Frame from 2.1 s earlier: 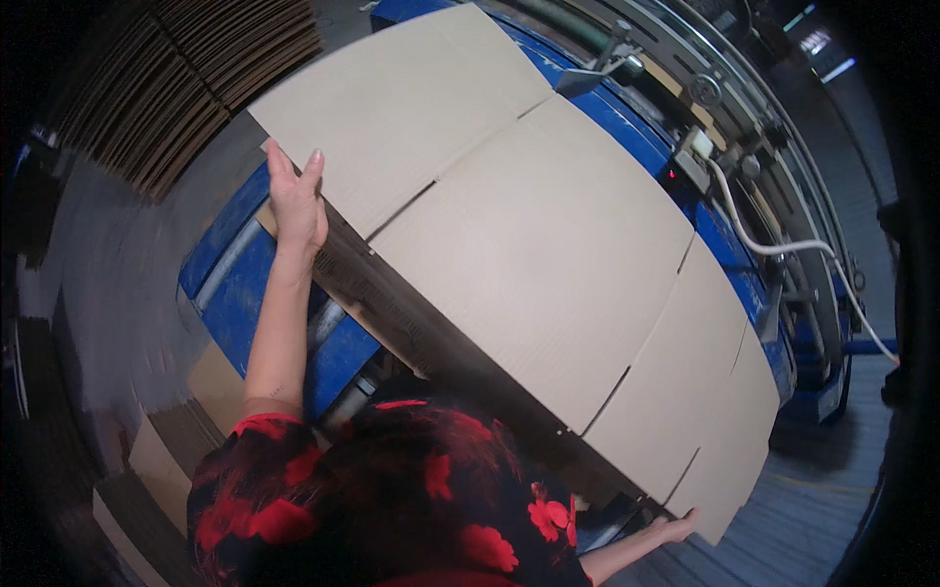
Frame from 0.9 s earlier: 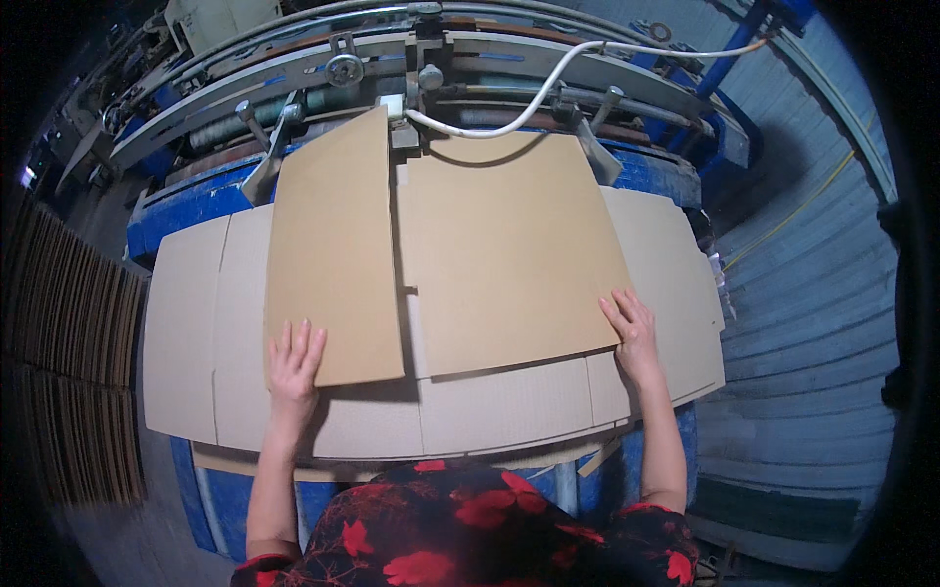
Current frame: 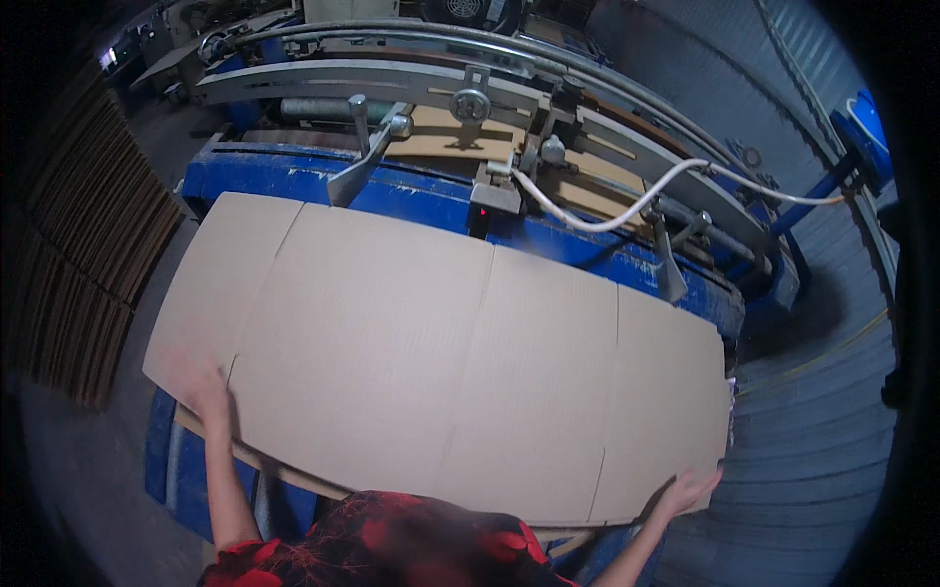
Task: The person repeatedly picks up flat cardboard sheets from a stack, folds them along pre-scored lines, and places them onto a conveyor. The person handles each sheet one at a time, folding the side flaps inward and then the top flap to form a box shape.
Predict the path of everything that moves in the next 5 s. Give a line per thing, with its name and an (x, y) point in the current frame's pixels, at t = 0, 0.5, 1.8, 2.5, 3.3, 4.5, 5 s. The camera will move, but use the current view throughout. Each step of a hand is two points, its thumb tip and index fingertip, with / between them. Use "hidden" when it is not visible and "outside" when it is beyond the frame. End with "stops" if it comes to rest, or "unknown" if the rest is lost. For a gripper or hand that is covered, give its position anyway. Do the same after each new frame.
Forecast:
slotted cardboard box blank: (441, 367) (452, 363) (487, 328) (510, 212) (532, 138) hidden hidden
slotted cardboard box blank: hidden hidden (447, 470) (447, 470) (425, 372) (482, 366) (504, 271)
left hand: (211, 352)/(180, 340) (179, 359)/(181, 364) (316, 401)/(338, 374) (382, 233)/(406, 206) (185, 367)/(186, 368) (287, 398)/(294, 370) (340, 295)/(361, 266)
right hand: (691, 466)/(715, 464) (682, 491)/(691, 488) (635, 439)/(629, 409) (647, 298)/(637, 274) (674, 482)/(672, 482) (611, 472)/(603, 445) (637, 361)/(627, 338)

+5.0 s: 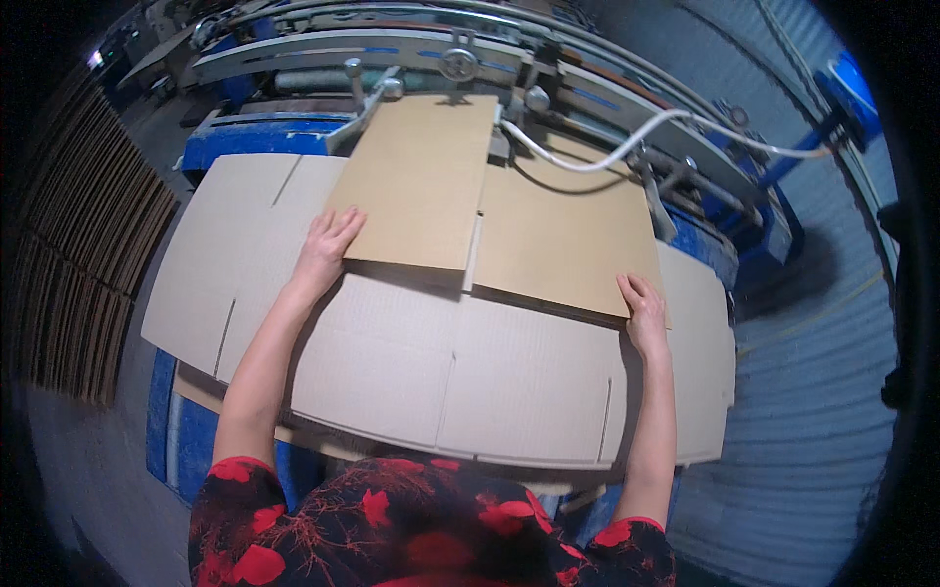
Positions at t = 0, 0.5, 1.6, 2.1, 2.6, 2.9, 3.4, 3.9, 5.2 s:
slotted cardboard box blank: (496, 213) (504, 128) hidden hidden hidden hidden hidden hidden hidden
slotted cardboard box blank: (458, 338) (458, 338) (439, 311) (452, 333) (492, 266) (498, 213) (493, 133) (485, 92) hidden
slotted cardboard box blank: hidden hidden hidden hidden (448, 408) (448, 408) (448, 408) (387, 302) (486, 336)
left hand: (340, 243)/(360, 213) (403, 164)/(407, 138) (152, 316)/(141, 314) (207, 360)/(202, 344) (322, 319)/(337, 287) (340, 255)/(368, 225) (382, 181)/(392, 147) (191, 326)/(176, 336) (283, 360)/(293, 330)
right hand: (631, 302)/(620, 278) (637, 222)/(627, 199) (689, 434)/(693, 422) (617, 457)/(633, 434) (637, 380)/(629, 348) (638, 319)/(629, 294) (651, 240)/(641, 210) (684, 430)/(689, 430) (630, 434)/(624, 407)

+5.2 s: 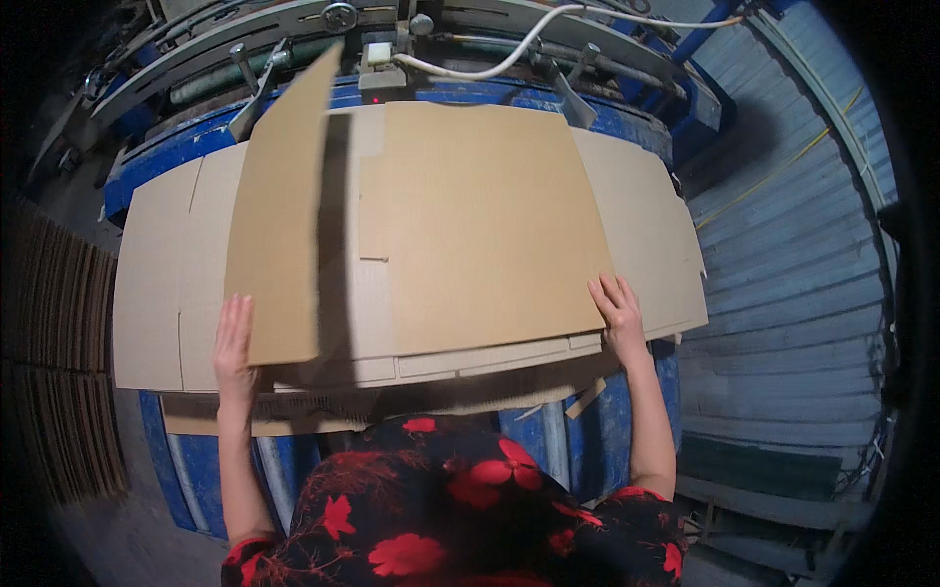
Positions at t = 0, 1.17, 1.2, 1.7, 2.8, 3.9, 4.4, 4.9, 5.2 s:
slotted cardboard box blank: (419, 227) (368, 27) (368, 27) (368, 27) hidden hidden hidden hidden hidden
slotted cardboard box blank: (419, 367) (419, 367) (419, 367) (369, 243) (402, 214) (394, 89) (377, 31) (377, 31) hidden
slotted cardboard box blank: hidden hidden hidden hidden (389, 220) (389, 220) (389, 220) (389, 248) (397, 251)
left hand: (246, 342)/(244, 305) (193, 310)/(168, 305) (176, 337)/(148, 345) (135, 372)/(130, 366) (252, 331)/(248, 295) (280, 164)/(295, 132) (175, 308)/(145, 300) (159, 346)/(157, 359) (129, 362)/(131, 362)
right hand: (609, 310)/(594, 284) (664, 256)/(678, 242) (673, 281)/(689, 273) (676, 310)/(679, 304) (578, 293)/(556, 259) (549, 143)/(531, 124) (632, 226)/(644, 202) (658, 301)/(678, 299) (695, 312)/(698, 309)

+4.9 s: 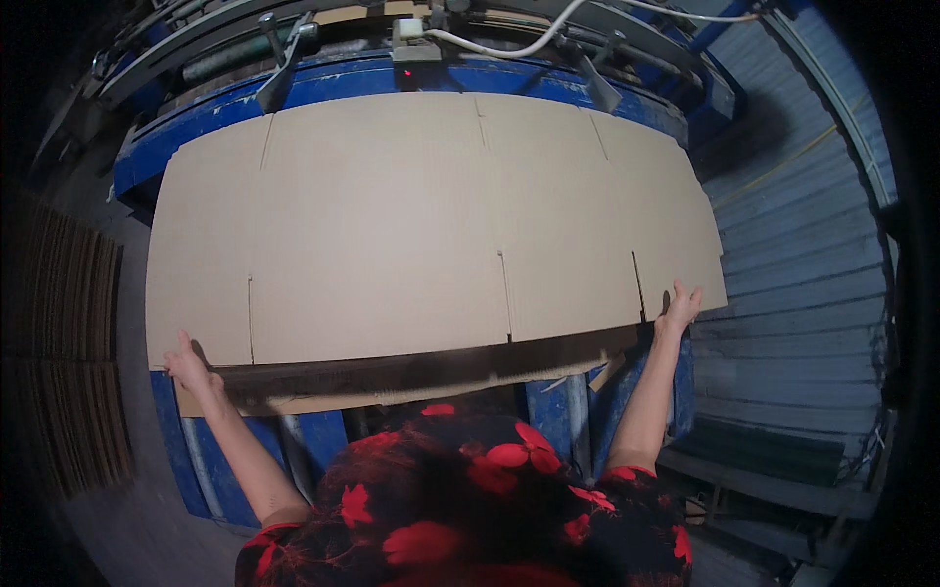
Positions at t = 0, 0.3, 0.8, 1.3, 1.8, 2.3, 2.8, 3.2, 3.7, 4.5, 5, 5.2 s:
slotted cardboard box blank: (433, 223) (452, 224) (469, 223) (469, 159) (433, 77) (419, 13) (419, 13) hidden hidden hidden hidden hidden
slotted cardboard box blank: hidden hidden hidden (429, 210) (429, 210) (429, 210) (435, 217) (456, 210) (451, 210) (433, 216) stops
left hand: (178, 329)/(174, 343) (146, 347)/(147, 347) (189, 369)/(177, 356) (308, 278)/(318, 238) (319, 149)/(338, 115) (215, 275)/(184, 263) (175, 330)/(175, 331) (173, 321)/(161, 333) (162, 349)/(167, 359) (288, 328)/(290, 297) (327, 332)/(349, 297) (334, 328)/(338, 279)
right hand: (677, 283)/(694, 283) (712, 295)/(714, 293) (664, 307)/(675, 291) (620, 244)/(604, 215) (586, 135)/(571, 118) (675, 229)/(688, 212) (672, 284)/(675, 284) (694, 274)/(692, 263) (699, 268)/(692, 258) (615, 302)/(600, 272) (620, 304)/(602, 271) (633, 282)/(617, 246)

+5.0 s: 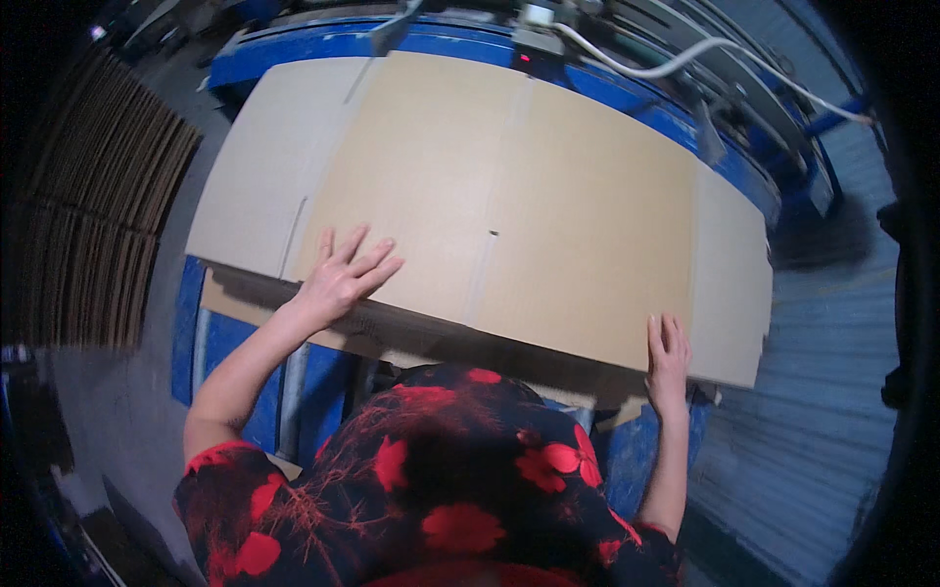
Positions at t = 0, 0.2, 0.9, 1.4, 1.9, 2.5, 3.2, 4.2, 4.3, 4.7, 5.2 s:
slotted cardboard box blank: (507, 208) (512, 213) (515, 210) (490, 202) (507, 208) (531, 204) (572, 109) (542, 2) (542, 2) hidden hidden
slotted cardboard box blank: (272, 169) (272, 169) (272, 169) (272, 169) (272, 169) (272, 169) (272, 169) (461, 209) (458, 207) (511, 206) (525, 210)
left hand: (368, 284)/(401, 258) (376, 282)/(397, 237) (344, 161)/(340, 155) (359, 160)/(355, 149) (383, 241)/(379, 202) (346, 268)/(357, 240) (392, 156)/(419, 128) (245, 258)/(219, 274) (242, 254)/(219, 271) (237, 232)/(239, 227) (222, 242)/(226, 240)
right hand: (659, 361)/(654, 322) (679, 345)/(677, 303) (665, 249)/(677, 238) (616, 215)/(625, 196) (608, 310)/(619, 279) (591, 361)/(620, 313) (626, 241)/(642, 202) (720, 361)/(722, 366) (724, 353)/(724, 353) (748, 377)/(757, 384) (728, 347)/(726, 336)

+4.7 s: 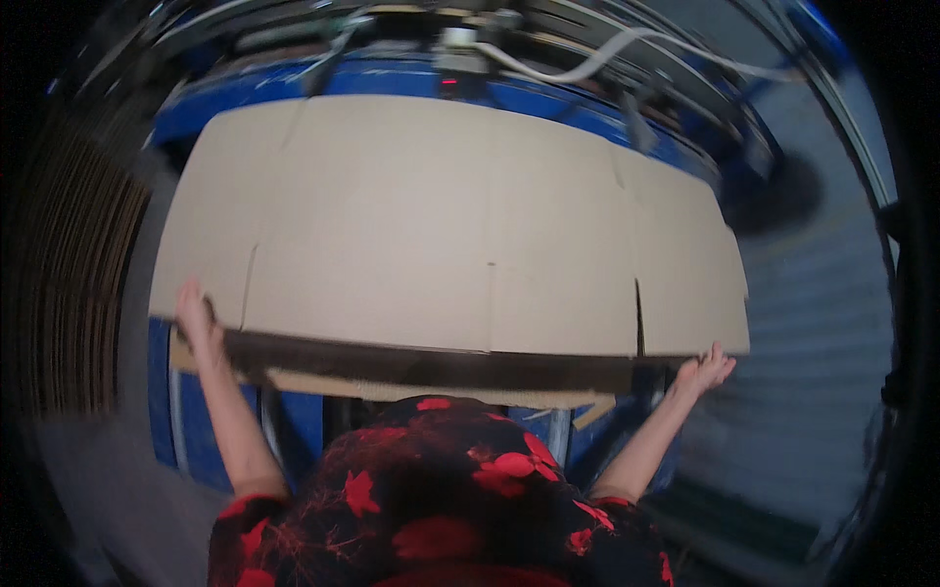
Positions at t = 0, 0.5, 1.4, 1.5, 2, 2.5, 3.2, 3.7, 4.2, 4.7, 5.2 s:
slotted cardboard box blank: (448, 223) (466, 227) (423, 238) (432, 238) (460, 226) (434, 221) (447, 233) (464, 225) (500, 184) (492, 101) (476, 28)
left hand: (193, 280)/(195, 276) (181, 291)/(185, 289) (286, 321)/(295, 275) (307, 318)/(332, 287) (313, 319)/(339, 297) (291, 207)/(292, 207) (295, 211)/(291, 196) (342, 342)/(334, 289) (295, 262)/(317, 232) (337, 153)/(364, 125) (313, 179)/(309, 144)
right hand: (714, 343)/(725, 348) (686, 318)/(682, 309) (610, 347)/(596, 320) (611, 343)/(597, 316) (612, 348)/(599, 317) (627, 237)/(633, 226) (616, 245)/(626, 234) (555, 366)/(574, 314) (564, 320)/(576, 281) (565, 206)/(571, 177) (647, 227)/(662, 207)

